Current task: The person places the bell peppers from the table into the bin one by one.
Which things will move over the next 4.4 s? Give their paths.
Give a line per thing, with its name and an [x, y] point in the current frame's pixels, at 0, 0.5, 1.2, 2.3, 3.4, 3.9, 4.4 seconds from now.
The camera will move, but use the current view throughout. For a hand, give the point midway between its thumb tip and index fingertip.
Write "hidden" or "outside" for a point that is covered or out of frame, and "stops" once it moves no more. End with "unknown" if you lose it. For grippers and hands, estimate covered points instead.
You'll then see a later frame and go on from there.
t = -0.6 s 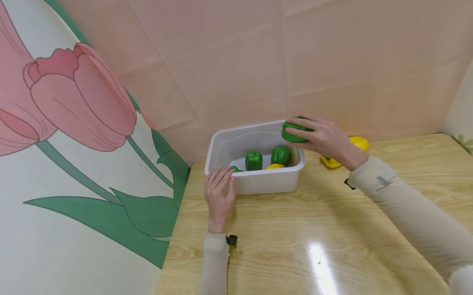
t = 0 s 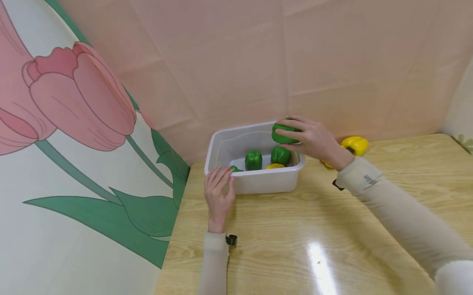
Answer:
green bell pepper: [285, 133] [280, 132] [274, 134] [268, 137] [262, 135] [256, 133] hidden
right hand: [289, 141] [283, 141] [277, 141] [270, 143] [263, 141] [259, 140] unknown

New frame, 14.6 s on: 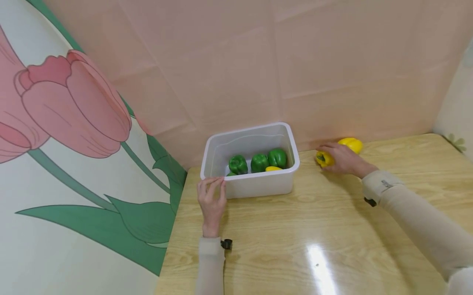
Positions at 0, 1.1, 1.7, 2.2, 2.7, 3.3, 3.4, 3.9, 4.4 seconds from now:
yellow bell pepper: [326, 157] [325, 157] [324, 154] [324, 153] [322, 150] [322, 149] [323, 149] [320, 144] [317, 139]
right hand: [329, 159] [325, 157] [323, 156] [324, 155] [322, 153] [324, 154] [324, 153] [322, 149] [318, 144]

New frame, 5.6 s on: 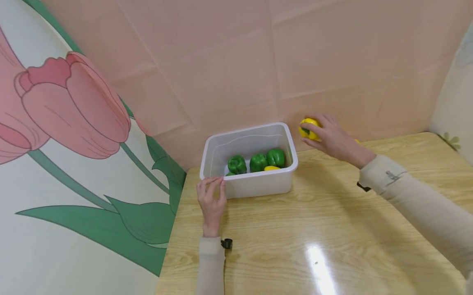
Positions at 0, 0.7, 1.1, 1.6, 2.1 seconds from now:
yellow bell pepper: [310, 129] [306, 127] [303, 125] [300, 124] [297, 121]
right hand: [310, 134] [307, 132] [304, 130] [300, 128] [299, 126]

